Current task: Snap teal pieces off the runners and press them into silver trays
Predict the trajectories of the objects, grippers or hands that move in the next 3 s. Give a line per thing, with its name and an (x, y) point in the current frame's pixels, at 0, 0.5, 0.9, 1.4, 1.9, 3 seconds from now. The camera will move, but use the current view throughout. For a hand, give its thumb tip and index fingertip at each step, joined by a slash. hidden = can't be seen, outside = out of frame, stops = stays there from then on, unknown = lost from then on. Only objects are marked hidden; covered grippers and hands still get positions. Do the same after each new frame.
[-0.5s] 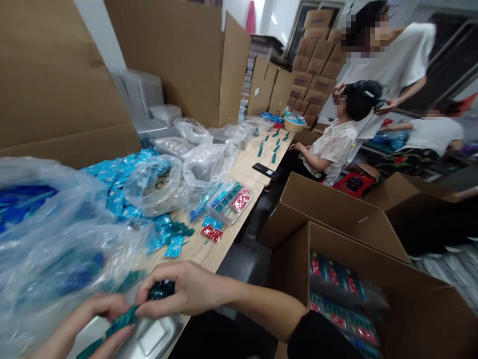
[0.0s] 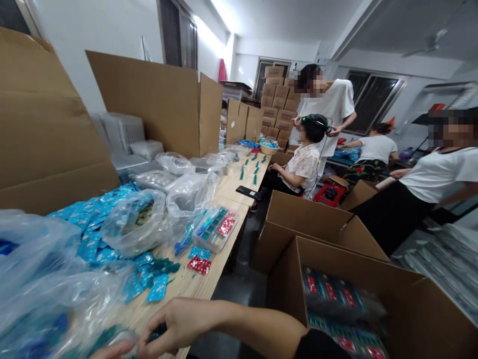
handful of teal pieces: (158, 330) (155, 320) (136, 344) (164, 313) hidden (172, 332)
right hand: outside (129, 355)/(132, 348) outside (136, 337)/(128, 331) outside outside

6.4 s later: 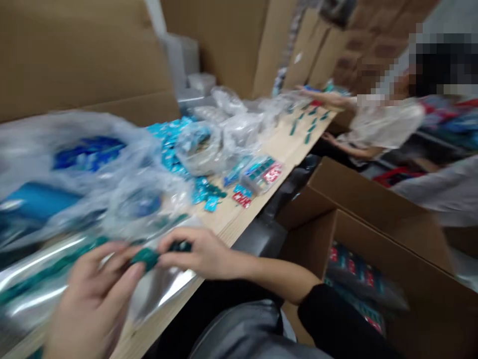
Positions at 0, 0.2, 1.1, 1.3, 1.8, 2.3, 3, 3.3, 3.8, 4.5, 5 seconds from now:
handful of teal pieces: (180, 246) (183, 241) (212, 203) (208, 202) (183, 238) (184, 227) (194, 227) (177, 235) (186, 230) (196, 224) (194, 229)
teal plastic piece: (145, 259) (145, 253) (129, 273) (129, 272) hidden hidden hidden (129, 272) stops
teal plastic piece: hidden hidden hidden hidden hidden (145, 241) (164, 226) (139, 244) (138, 263) hidden hidden
left hand: (132, 263)/(125, 244) (147, 259)/(131, 241) (122, 268)/(129, 268) (116, 267)/(124, 265) (170, 241)/(175, 230) (161, 243)/(142, 248) (158, 230)/(151, 226) (139, 241)/(141, 244) (109, 251)/(119, 245) (188, 231)/(190, 219) unknown
right hand: (141, 274)/(155, 260) (153, 251)/(161, 255) (195, 203)/(195, 203) (203, 184)/(193, 194) (163, 214)/(145, 221) (152, 245)/(166, 236) (161, 234)/(170, 223) (144, 253)/(139, 243) (147, 266)/(142, 260) (183, 190)/(164, 206) (160, 239)/(163, 229)

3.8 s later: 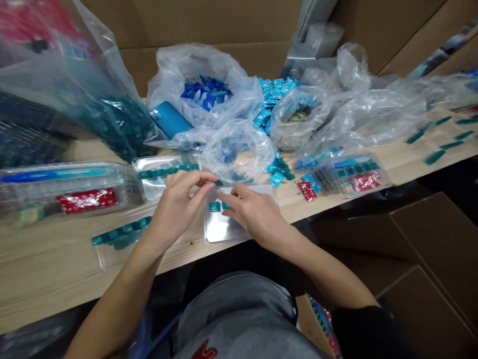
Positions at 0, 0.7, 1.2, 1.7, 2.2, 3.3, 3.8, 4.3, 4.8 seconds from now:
handful of teal pieces: (273, 201) (278, 200) (279, 204) (280, 209) (284, 208) (293, 191) (281, 196) (298, 197) (309, 203)
teal plastic piece: hidden hidden (255, 193) (249, 197) (253, 206) (244, 205) hidden hidden hidden
left hand: (211, 184)/(216, 183) (280, 205)/(282, 193) unknown
right hand: (226, 211)/(221, 202) (288, 161)/(254, 167) (256, 199)/(253, 189) (256, 211)/(264, 202) (260, 211)/(255, 203) (293, 163)/(281, 174) (284, 168)/(257, 178) (275, 196)/(271, 192) (280, 198)/(273, 184)

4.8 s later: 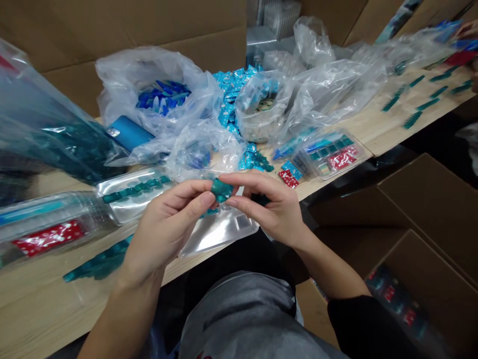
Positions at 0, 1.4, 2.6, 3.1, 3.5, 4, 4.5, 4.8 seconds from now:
handful of teal pieces: (258, 198) hidden (266, 195) (266, 198) (272, 203) (267, 202) (268, 204) (272, 203)
teal plastic piece: (221, 189) (212, 208) hidden hidden hidden hidden hidden hidden
teal plastic piece: hidden hidden (238, 199) (237, 204) (242, 210) (241, 206) (242, 208) (248, 209)
left hand: (214, 193)/(221, 188) (209, 212)/(212, 208) (235, 204)/(232, 203) (221, 215)/(240, 217) (223, 219)/(239, 194) (229, 204)/(247, 194) (230, 206)/(257, 195) (234, 207)/(255, 205)
right hand: (226, 199)/(214, 186) (218, 201)/(217, 194) (243, 197)/(238, 197) (242, 210)/(240, 186) (245, 218)/(246, 201) (242, 212)/(250, 192) (244, 212)/(252, 203) (247, 213)/(251, 200)

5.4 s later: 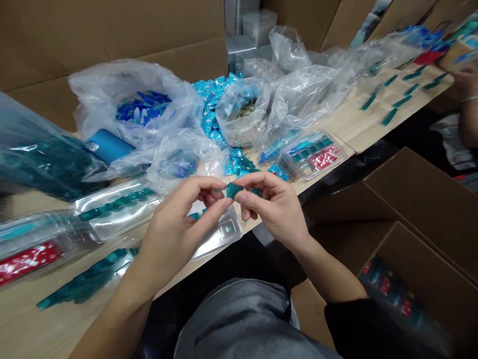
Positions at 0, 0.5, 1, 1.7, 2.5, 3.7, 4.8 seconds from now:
clear plastic tray: (209, 227) (209, 227) (209, 227) (209, 227) (209, 227) (184, 228) (106, 208)
teal plastic piece: (233, 190) (226, 175) hidden hidden hidden hidden hidden
left hand: (225, 198)/(226, 192) (215, 182)/(220, 181) (203, 172)/(211, 178) (168, 171)/(183, 158) (185, 252)/(187, 263) (176, 255)/(180, 221) (123, 218)/(117, 194)
right hand: (229, 199)/(236, 184) (233, 192)/(235, 172) (228, 192)/(228, 182) (226, 217)/(219, 212) (247, 182)/(239, 176) (222, 238)/(208, 237) (184, 208)/(184, 190)

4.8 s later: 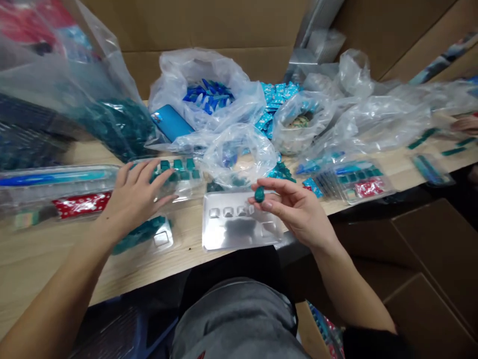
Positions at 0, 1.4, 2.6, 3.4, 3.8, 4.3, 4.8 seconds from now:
teal plastic piece: (259, 194) (237, 232) (210, 213) (211, 211) (241, 181) hidden hidden
small bunch of teal pieces: hidden hidden hidden hidden (236, 145) (303, 160) (255, 196)
left hand: (175, 192)/(178, 169) (235, 232)/(227, 239) (198, 213)/(203, 206) (213, 216)/(218, 211) (241, 186)/(246, 181) (275, 157)/(281, 150) (247, 202)/(262, 181)
right hand: (259, 203)/(256, 185) (242, 240)/(247, 238) (211, 214)/(205, 214) (210, 156)/(217, 164) (234, 153)/(237, 147) (296, 149)/(290, 148) (263, 196)/(253, 187)

